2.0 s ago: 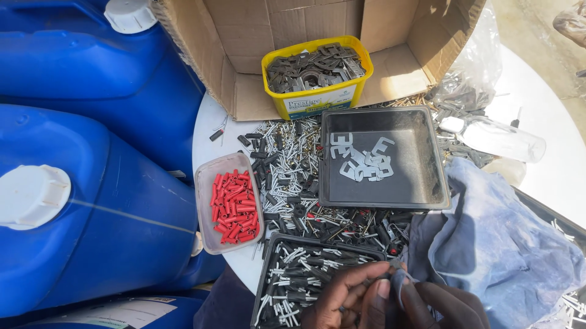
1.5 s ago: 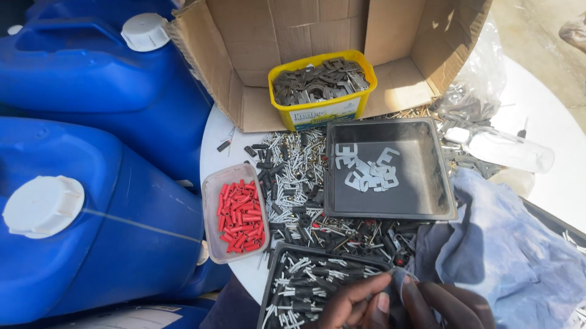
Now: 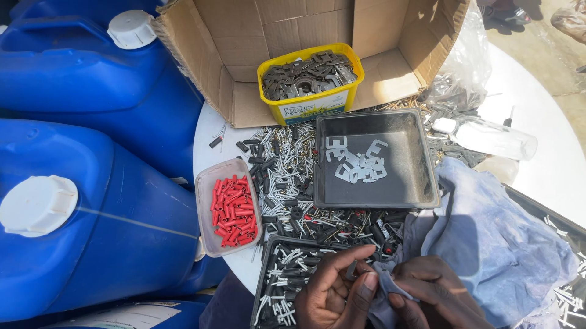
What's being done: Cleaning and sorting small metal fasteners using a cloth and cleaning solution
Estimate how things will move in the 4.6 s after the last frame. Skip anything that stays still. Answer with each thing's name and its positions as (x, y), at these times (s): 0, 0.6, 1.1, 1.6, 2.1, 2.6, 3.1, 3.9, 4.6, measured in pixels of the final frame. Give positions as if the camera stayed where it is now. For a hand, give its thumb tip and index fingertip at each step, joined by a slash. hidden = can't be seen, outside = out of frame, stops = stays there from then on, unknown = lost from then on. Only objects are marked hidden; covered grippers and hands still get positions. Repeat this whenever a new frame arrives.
light blue cloth: (481, 242) (483, 243) (495, 236) (503, 235) (510, 240) (509, 243) (526, 242) (517, 243) (498, 240)
small flat notched metal plate: (361, 269) (367, 269) (411, 286) (384, 285) (365, 284) (352, 283) (378, 284) (381, 280) (384, 277)
left hand: (373, 274)/(369, 249) (371, 268)/(375, 257) (408, 293)/(416, 290) (396, 296)/(407, 293) (387, 303)/(386, 296) (360, 289)/(358, 275) (377, 289)/(382, 272) (390, 292)/(391, 282) (385, 281)/(392, 266)
right hand: (400, 301)/(394, 281) (415, 287)/(418, 276) (431, 277)/(444, 275) (433, 285)/(448, 276) (436, 292)/(431, 273) (427, 292)/(409, 299) (406, 296)/(404, 296) (412, 293)/(413, 279) (401, 284)/(398, 274)

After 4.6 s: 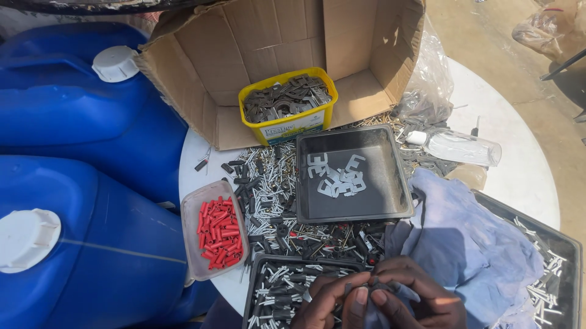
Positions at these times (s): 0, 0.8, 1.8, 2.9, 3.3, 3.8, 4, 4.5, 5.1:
light blue cloth: (460, 242) (462, 239) (442, 229) (458, 241) (454, 240) (459, 237) stops
small flat notched metal plate: (361, 286) (362, 289) (366, 299) (357, 288) (363, 286) (367, 289) (376, 297) (361, 291) (364, 294)
left hand: (362, 290)/(368, 275) (352, 289)/(357, 283) (361, 299)/(368, 284) (360, 290)/(363, 272) (357, 291)/(364, 276) (363, 295)/(373, 280) (369, 301)/(379, 286) (358, 295)/(367, 279) (360, 297)/(371, 282)
right hand: (377, 292)/(374, 283) (395, 297)/(385, 281) (385, 292)/(387, 297) (404, 291)/(402, 277) (381, 291)/(380, 279) (386, 288)/(381, 282) (393, 279)/(395, 276) (383, 295)/(386, 285) (383, 292)/(389, 288)

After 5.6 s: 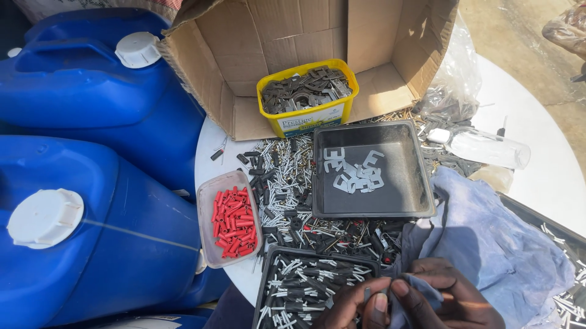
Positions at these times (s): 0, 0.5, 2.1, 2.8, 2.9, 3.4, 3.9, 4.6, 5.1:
light blue cloth: (483, 245) (481, 243) (486, 245) (490, 247) (488, 248) (485, 247) (502, 249) (509, 254) (502, 253)
small flat notched metal plate: (378, 292) (374, 288) (366, 289) (391, 301) (385, 289) (383, 293) (386, 293) (387, 297) (396, 300)
left hand: (377, 295)/(386, 281) (373, 292)/(377, 277) (359, 285)/(369, 280) (375, 301)/(383, 274) (375, 297)/(391, 271) (376, 306)/(386, 274) (389, 271)/(397, 273) (398, 284)/(405, 276) (401, 290)/(400, 272)
right hand: (398, 287)/(406, 288) (409, 281)/(420, 281) (426, 300)/(425, 286) (421, 310)/(425, 300) (433, 296)/(439, 288) (394, 309)/(395, 289) (413, 298)/(414, 286) (410, 308)/(410, 296) (409, 302)/(411, 296)

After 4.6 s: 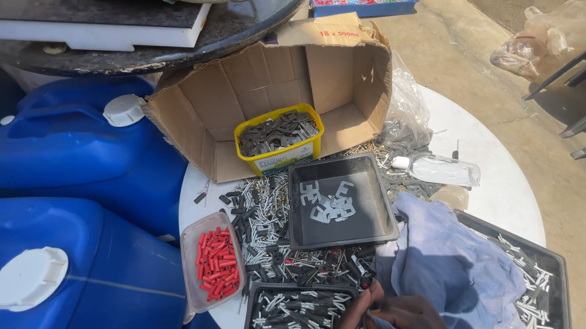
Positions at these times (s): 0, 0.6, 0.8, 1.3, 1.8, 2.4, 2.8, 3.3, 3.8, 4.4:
light blue cloth: (447, 260) (442, 260) (433, 254) (434, 261) (438, 260) (436, 259) (438, 258) (442, 260) (431, 260) (432, 257)
small flat notched metal plate: (365, 318) (371, 320) (363, 312) (362, 317) (362, 316) (345, 317) (356, 315) (356, 319) (356, 322) (359, 324)
left hand: (373, 303)/(380, 294) (374, 309)/(372, 292) (356, 324)/(362, 296) (354, 322)/(356, 304) (360, 323)/(353, 307) (345, 324)/(339, 311) (349, 319)/(348, 307) (348, 321)/(352, 308) (346, 320)/(357, 316) (352, 325)/(360, 317)
right hand: (375, 323)/(374, 311) (375, 318)/(376, 311) (376, 310)/(372, 305) (369, 305)/(369, 304) (370, 309)/(374, 305) (376, 321)/(381, 315) (366, 310)/(362, 298) (374, 322)/(376, 314) (368, 320)/(361, 315) (369, 321)/(362, 315)

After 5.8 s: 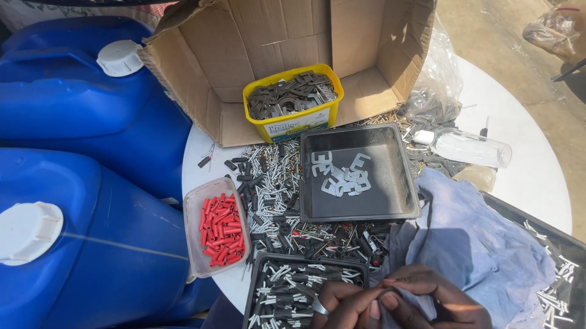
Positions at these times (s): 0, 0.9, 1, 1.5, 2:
light blue cloth: (471, 245) (472, 246) (469, 247) (482, 247) (470, 247)
small flat notched metal plate: (381, 295) (374, 293) (376, 294) (367, 291) (368, 293)
left hand: (374, 299)/(386, 287) (366, 298)/(378, 289) (369, 299)/(379, 290) (349, 293)/(366, 280) (361, 304)/(375, 278)
right hand: (391, 302)/(382, 286) (388, 300)/(382, 282) (386, 298)/(375, 282) (411, 302)/(405, 293) (386, 297)/(372, 277)

